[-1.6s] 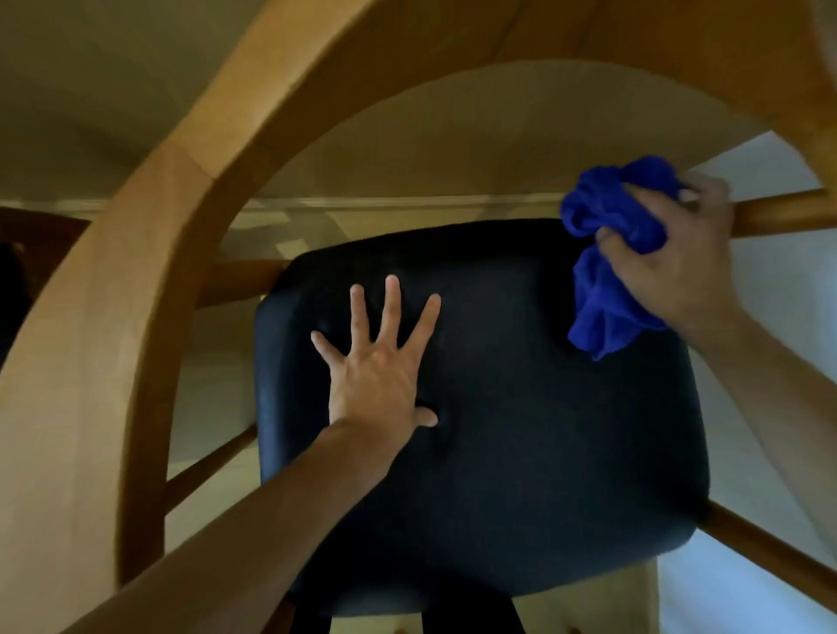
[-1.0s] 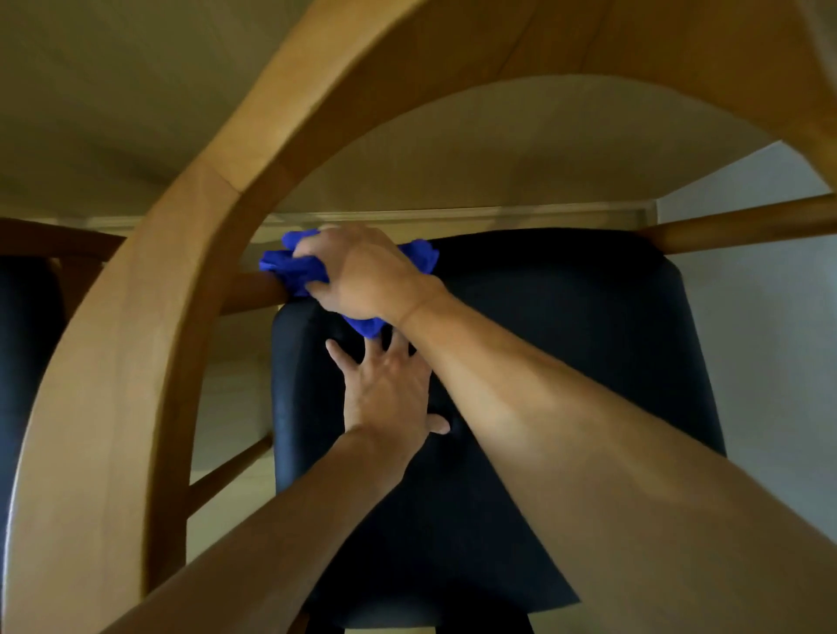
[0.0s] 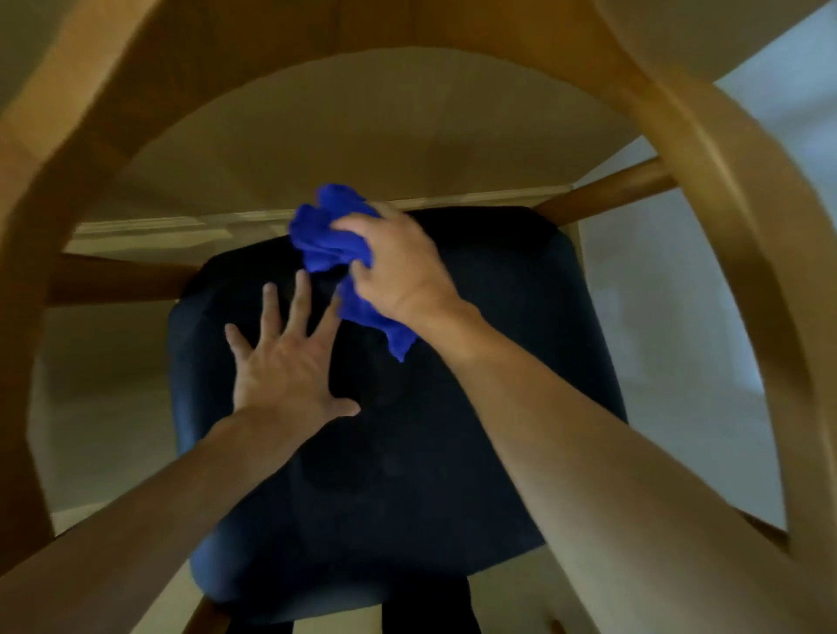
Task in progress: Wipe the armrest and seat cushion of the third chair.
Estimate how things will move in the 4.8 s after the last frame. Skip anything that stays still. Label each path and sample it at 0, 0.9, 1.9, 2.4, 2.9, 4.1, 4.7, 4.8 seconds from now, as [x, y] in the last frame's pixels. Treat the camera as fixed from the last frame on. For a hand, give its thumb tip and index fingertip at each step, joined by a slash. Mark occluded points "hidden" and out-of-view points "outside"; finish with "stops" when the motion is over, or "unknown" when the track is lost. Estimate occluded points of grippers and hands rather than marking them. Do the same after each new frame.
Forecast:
blue cleaning cloth: [343, 259] [474, 280] [383, 284] [160, 385] [504, 354] [278, 533] [167, 381] [180, 393]
left hand: [362, 401]/[340, 281] [324, 451]/[301, 390] [249, 475]/[179, 441] [220, 502]/[176, 475] [240, 490]/[187, 453] [214, 581]/[189, 518] [216, 594]/[172, 535] [214, 591]/[136, 547]
right hand: [361, 260]/[338, 224] [497, 307]/[476, 270] [405, 303]/[382, 280] [176, 378]/[132, 370] [507, 371]/[503, 339] [319, 555]/[282, 523] [189, 395]/[127, 340] [161, 381]/[112, 340]

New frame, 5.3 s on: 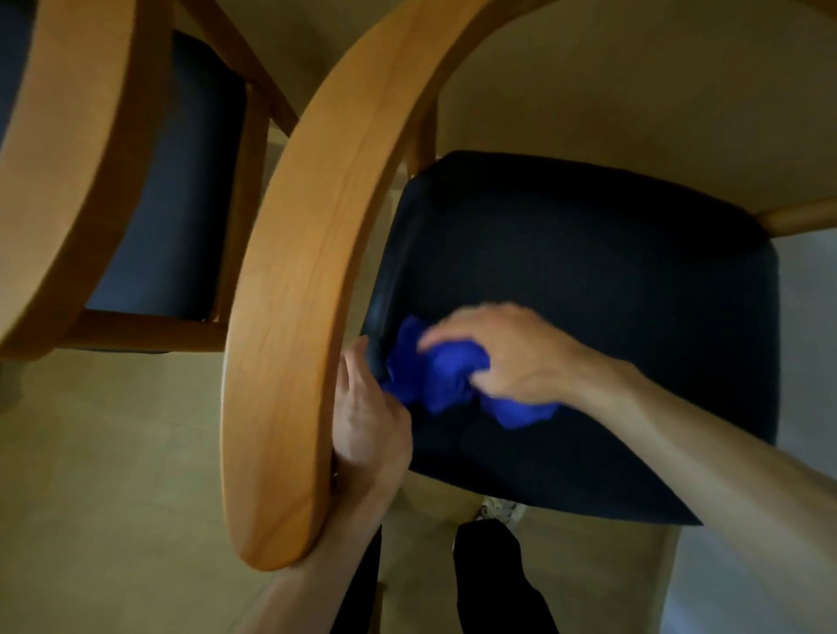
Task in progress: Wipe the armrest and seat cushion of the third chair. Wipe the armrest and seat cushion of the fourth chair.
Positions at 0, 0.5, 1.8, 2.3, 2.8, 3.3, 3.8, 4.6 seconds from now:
blue cleaning cloth: [451, 371] [701, 357] [392, 426] [798, 466] hidden hidden hidden hidden
left hand: [373, 392]/[364, 332] [506, 340]/[508, 286] [368, 502]/[388, 436] [505, 501]/[548, 420] unknown
right hand: [476, 371]/[417, 337] [718, 385]/[731, 334] [395, 479]/[391, 416] [829, 488]/[823, 390] unknown

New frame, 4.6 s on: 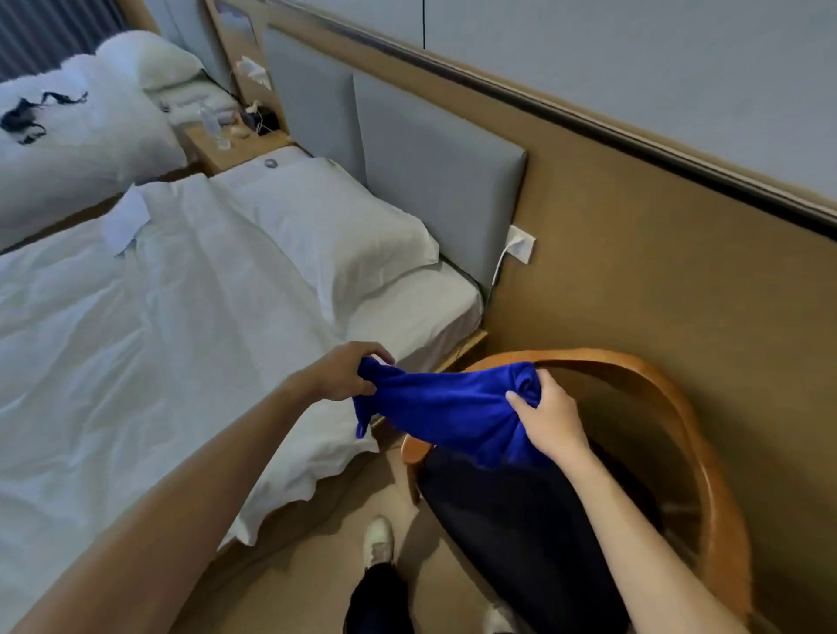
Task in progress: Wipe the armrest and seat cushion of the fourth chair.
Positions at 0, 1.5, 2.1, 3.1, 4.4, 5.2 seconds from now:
blue cleaning cloth: [451, 410] [486, 371] [477, 379] [501, 367] [490, 371] [597, 365]
left hand: [373, 387]/[391, 363] [430, 374]/[438, 359] [423, 367]/[433, 355] [415, 370]/[419, 362] [427, 372]/[435, 364] [570, 373]/[566, 347]
right hand: [508, 391]/[513, 381] [458, 380]/[463, 369] [434, 397]/[443, 387] [454, 369]/[478, 365] [444, 383]/[459, 366] [605, 375]/[607, 349]

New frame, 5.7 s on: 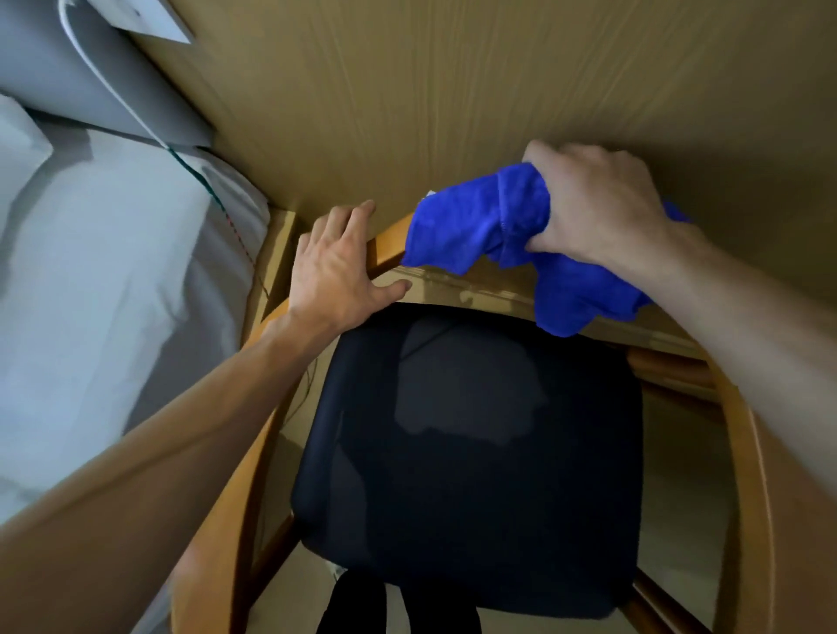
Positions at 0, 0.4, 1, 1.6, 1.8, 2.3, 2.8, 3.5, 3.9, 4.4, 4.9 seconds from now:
blue cleaning cloth: [523, 233] [447, 236] [411, 220] [369, 203] [370, 205] [477, 226] [612, 371] [594, 322] [649, 526] [656, 507] [658, 536]
left hand: [410, 283]/[368, 201] [366, 287]/[333, 257] [326, 265]/[301, 252] [287, 244]/[263, 231] [288, 249]/[259, 235] [437, 229]/[423, 150] [602, 319]/[613, 309] [562, 274]/[586, 251] [640, 481]/[697, 483] [630, 470]/[717, 463] [634, 501]/[702, 496]
right hand: [527, 243]/[537, 177] [367, 255]/[357, 247] [333, 241]/[326, 226] [289, 225]/[280, 211] [295, 219]/[286, 207] [439, 230]/[469, 130] [600, 375]/[652, 351] [593, 323]/[633, 298] [637, 527]/[702, 545] [627, 485]/[709, 514] [631, 535]/[716, 550]

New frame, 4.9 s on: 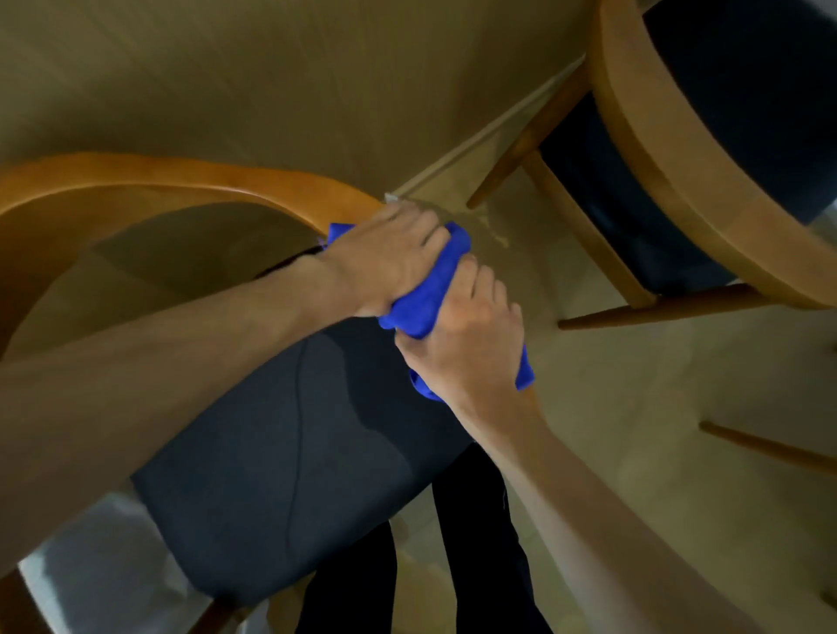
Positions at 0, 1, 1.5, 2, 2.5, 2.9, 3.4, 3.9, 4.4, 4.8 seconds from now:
blue cleaning cloth: [429, 301] [393, 273] [480, 366] [478, 384] [291, 225] [27, 234] outside outside outside outside
left hand: [400, 296]/[430, 244] [362, 250]/[373, 207] [469, 336]/[490, 310] [468, 352]/[497, 329] [207, 189]/[213, 168] [5, 256]/outside outside [22, 631]/outside outside outside
right hand: [405, 321]/[461, 268] [354, 273]/[402, 219] [444, 385]/[510, 351] [439, 391]/[513, 356] [272, 222]/[276, 155] [51, 253]/outside outside [43, 596]/outside outside outside

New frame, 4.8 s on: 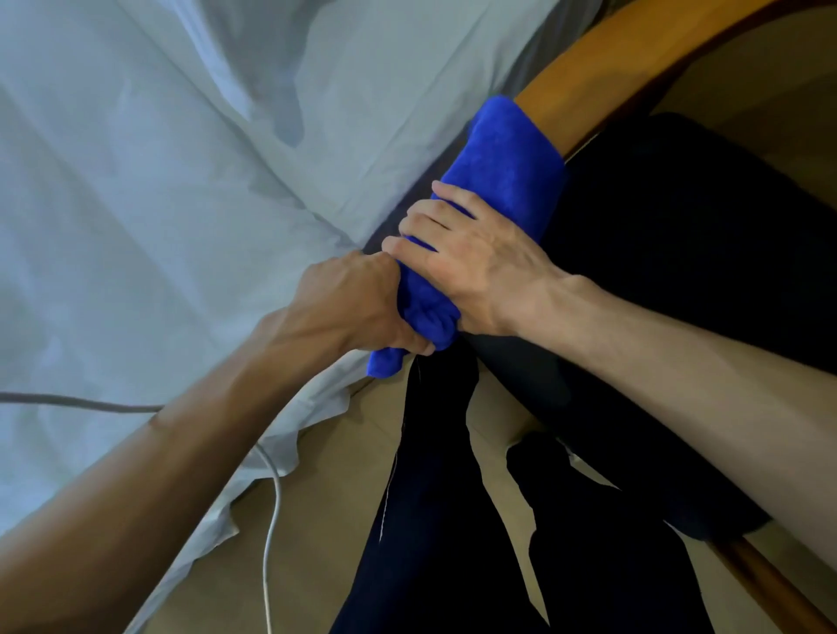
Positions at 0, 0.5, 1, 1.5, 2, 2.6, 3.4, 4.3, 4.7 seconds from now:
blue cleaning cloth: [468, 229] [463, 222] [619, 65] [744, 5] [772, 24] outside outside outside [796, 289]
left hand: [433, 347]/[384, 298] [454, 334]/[392, 295] [629, 106]/[580, 66] [756, 36]/outside outside outside outside [798, 227]/outside [660, 246]/[731, 226]
right hand: [444, 306]/[388, 238] [462, 287]/[409, 203] [599, 128]/outside [748, 61]/outside outside outside outside outside [776, 419]/[791, 401]

